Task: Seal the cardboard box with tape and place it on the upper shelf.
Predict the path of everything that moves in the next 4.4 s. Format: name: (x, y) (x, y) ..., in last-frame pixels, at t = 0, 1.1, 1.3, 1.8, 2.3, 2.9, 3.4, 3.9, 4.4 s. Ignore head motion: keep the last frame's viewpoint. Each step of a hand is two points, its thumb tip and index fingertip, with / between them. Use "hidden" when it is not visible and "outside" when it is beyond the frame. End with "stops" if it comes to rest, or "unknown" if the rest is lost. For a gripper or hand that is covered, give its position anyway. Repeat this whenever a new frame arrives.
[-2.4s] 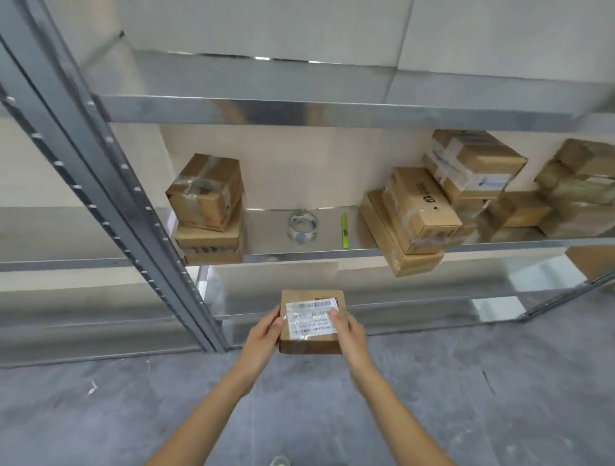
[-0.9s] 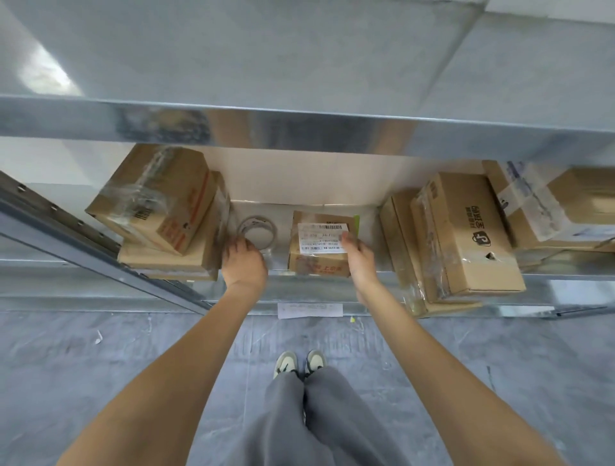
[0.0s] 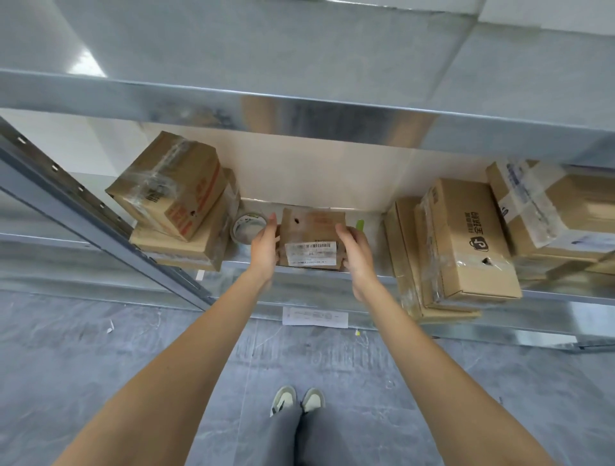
roll of clear tape: (249, 229) (249, 239) (254, 245) (277, 273) (290, 280) (293, 274) (295, 290) stops
left hand: (275, 215)/(291, 228) (258, 252)/(258, 249) (258, 249)/(256, 255) (280, 294)/(285, 291) (302, 287)/(298, 289) (308, 274)/(301, 299) (302, 262)/(306, 287) (301, 258)/(305, 281) (300, 260)/(306, 279)
right hand: (336, 227)/(336, 229) (344, 237)/(347, 236) (339, 227)/(360, 222) (284, 243)/(279, 253) (295, 253)/(293, 254) (319, 203)/(319, 202) (305, 195)/(304, 195) (300, 198)/(299, 201) (303, 203)/(302, 205)

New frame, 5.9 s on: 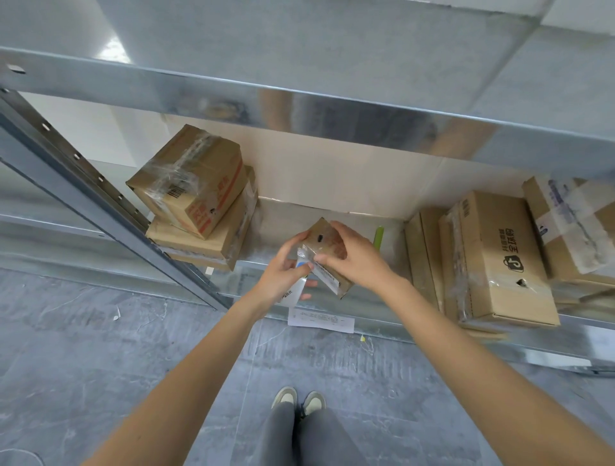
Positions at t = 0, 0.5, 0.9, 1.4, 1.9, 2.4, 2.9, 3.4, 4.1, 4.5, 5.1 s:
small cardboard box with white label: (326, 258) (327, 256) (317, 259) (315, 258) (322, 259) (319, 257) (317, 257) (321, 257) (322, 259) (327, 256) (337, 263)
roll of clear tape: (294, 281) (295, 270) (272, 248) (292, 233) (321, 227) (274, 232) (275, 230) (283, 227) (271, 237) (289, 225) (350, 224)
left hand: (316, 263)/(310, 233) (314, 263)/(289, 234) (283, 249)/(243, 231) (296, 235)/(297, 238) (311, 229)/(299, 225) (254, 238)/(254, 219) (284, 235)/(287, 241) (288, 234)/(292, 236) (281, 241)/(283, 246) (300, 233)/(305, 236) (334, 221)/(326, 220)
right hand: (314, 259)/(326, 229) (318, 262)/(329, 216) (311, 253)/(325, 227) (309, 250)/(331, 234) (331, 245)/(340, 230) (332, 248)/(345, 229) (331, 248)/(344, 227) (289, 264)/(322, 230) (291, 262)/(301, 231) (306, 259)/(325, 223) (336, 252)/(344, 227)

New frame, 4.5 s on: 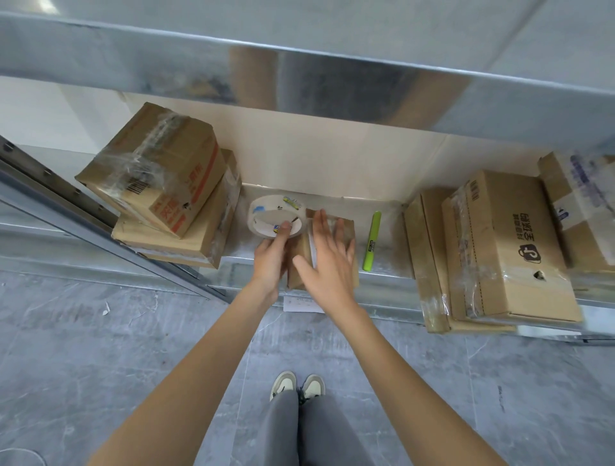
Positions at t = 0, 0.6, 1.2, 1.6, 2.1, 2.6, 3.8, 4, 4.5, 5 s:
small cardboard box with white label: (320, 252) (330, 260) (334, 253) (333, 252) (335, 252) (337, 248) (320, 253) (321, 252) (310, 249) (309, 248)
roll of clear tape: (277, 216) (345, 213) (300, 215) (296, 214) (292, 221) (292, 222) (327, 216) (331, 215) (286, 210) (272, 213)
left hand: (289, 225)/(295, 227) (326, 211)/(317, 210) (281, 216)/(283, 208) (286, 221)/(293, 219) (303, 229)/(302, 230) (305, 231)/(308, 232) (300, 215)/(301, 206) (303, 212)/(307, 198) (260, 215)/(260, 194) (248, 217)/(243, 208)
right hand: (296, 254)/(316, 213) (330, 247)/(337, 217) (338, 251)/(354, 219) (339, 251)/(354, 220) (345, 243)/(360, 216) (322, 245)/(333, 213) (332, 249)/(343, 227) (333, 245)/(343, 228) (330, 242)/(344, 220) (330, 242)/(343, 219)

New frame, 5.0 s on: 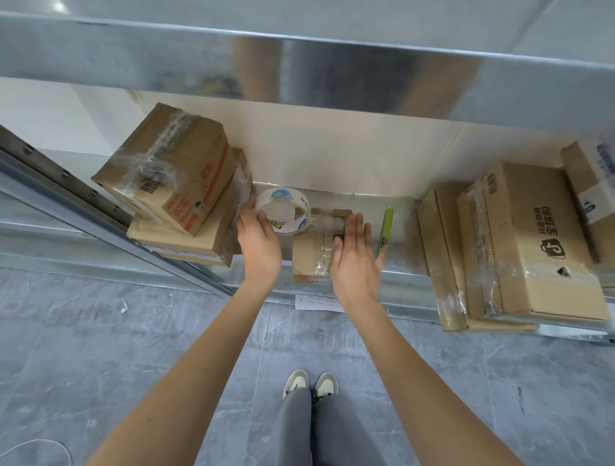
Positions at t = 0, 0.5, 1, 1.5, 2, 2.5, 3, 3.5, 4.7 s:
roll of clear tape: (283, 210) (287, 211) (282, 208) (278, 207) (272, 215) (271, 217) (273, 219) (338, 202) (308, 210)
left hand: (259, 214)/(254, 206) (281, 210)/(281, 212) (271, 204)/(264, 207) (282, 212)/(280, 214) (279, 221)/(279, 224) (280, 226)/(281, 222) (283, 228)/(287, 225) (316, 204)/(314, 199) (340, 199)/(314, 202)
right hand: (342, 239)/(355, 216) (333, 241)/(340, 213) (323, 241)/(339, 213) (323, 241)/(339, 214) (295, 244)/(341, 210) (292, 246)/(314, 209) (297, 247)/(308, 208) (328, 236)/(336, 211) (330, 233)/(337, 204)

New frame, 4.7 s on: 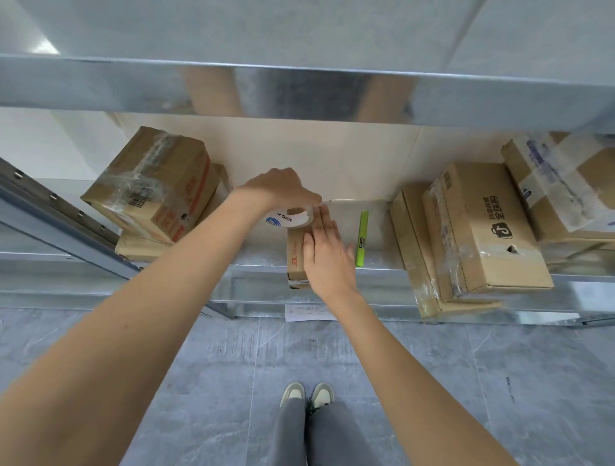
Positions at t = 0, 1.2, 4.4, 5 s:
roll of clear tape: (288, 215) (283, 215) (276, 217) (261, 245)
green utility knife: (361, 239) (363, 232) (337, 250) (356, 227)
left hand: (316, 202)/(293, 208) (315, 212)/(294, 219) (309, 209)/(308, 218) (274, 227)/(281, 223)
right hand: (310, 235)/(315, 208) (369, 245)/(363, 246) (342, 261)/(333, 237) (363, 242)/(357, 217)

